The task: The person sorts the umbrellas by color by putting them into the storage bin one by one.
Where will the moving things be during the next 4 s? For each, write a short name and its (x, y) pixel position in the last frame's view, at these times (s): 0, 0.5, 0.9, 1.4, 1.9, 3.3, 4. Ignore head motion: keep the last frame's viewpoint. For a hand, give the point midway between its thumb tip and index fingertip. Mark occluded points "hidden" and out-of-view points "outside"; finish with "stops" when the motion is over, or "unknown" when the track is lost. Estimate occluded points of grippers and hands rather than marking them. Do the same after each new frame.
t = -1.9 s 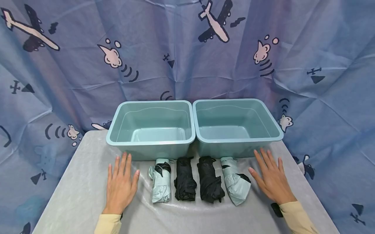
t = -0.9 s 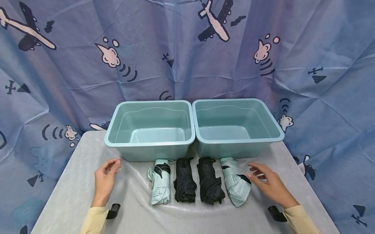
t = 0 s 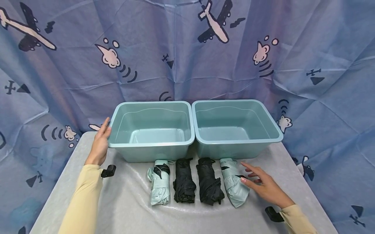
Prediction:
light blue folded umbrella: (234, 183) (234, 183) (234, 183) (230, 182) (232, 181) (197, 156) (158, 122)
right hand: (247, 169) (245, 171) (239, 175) (229, 176) (232, 176) (200, 151) (160, 116)

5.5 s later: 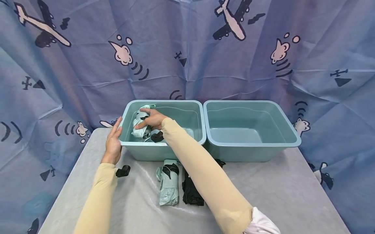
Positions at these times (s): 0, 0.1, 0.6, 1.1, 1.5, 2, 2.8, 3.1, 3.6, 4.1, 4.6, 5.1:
light blue folded umbrella: (142, 123) (140, 123) (136, 125) (138, 128) (143, 134) stops
right hand: (144, 118) (142, 119) (139, 119) (138, 120) (139, 121) (141, 118) (149, 114) (158, 120) (181, 132) (212, 147) (229, 165) (230, 176)

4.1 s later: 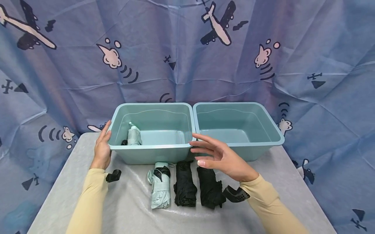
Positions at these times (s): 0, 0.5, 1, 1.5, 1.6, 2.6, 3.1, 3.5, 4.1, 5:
black folded umbrella: (210, 185) (210, 185) (210, 185) (210, 185) (210, 185) (210, 184) (216, 184) (222, 179) (231, 139) (217, 121)
right hand: (201, 147) (219, 164) (220, 175) (214, 177) (213, 178) (208, 181) (217, 181) (224, 177) (233, 138) (218, 119)

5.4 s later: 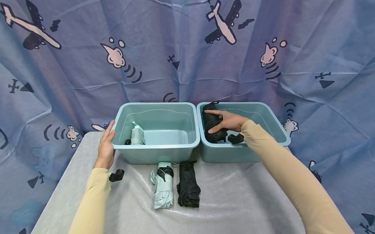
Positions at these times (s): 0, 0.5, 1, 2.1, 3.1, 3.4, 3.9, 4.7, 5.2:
black folded umbrella: (214, 124) (211, 127) (211, 129) (210, 136) stops
right hand: (213, 121) (210, 125) (210, 128) (211, 130) (221, 121) (221, 132) (219, 160) (206, 177) (196, 176)

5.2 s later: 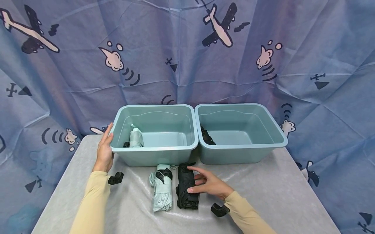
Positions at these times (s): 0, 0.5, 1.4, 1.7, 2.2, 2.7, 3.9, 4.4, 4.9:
black folded umbrella: (187, 187) (186, 186) (187, 186) (190, 188) (199, 188) (213, 163) (228, 124) (224, 126) (220, 129)
right hand: (194, 177) (187, 180) (188, 181) (191, 181) (201, 182) (216, 159) (228, 120) (223, 122) (221, 128)

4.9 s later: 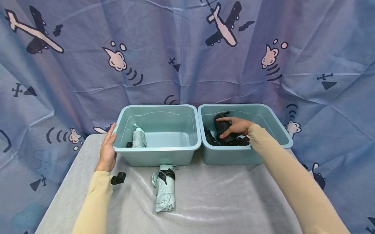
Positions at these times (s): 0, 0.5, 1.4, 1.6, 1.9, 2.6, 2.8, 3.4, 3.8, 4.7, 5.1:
black folded umbrella: (224, 130) (223, 132) (217, 136) stops
right hand: (224, 128) (224, 132) (224, 129) (226, 125) (226, 121) (226, 140) (218, 153) (194, 176) (185, 180) (170, 182) (164, 184)

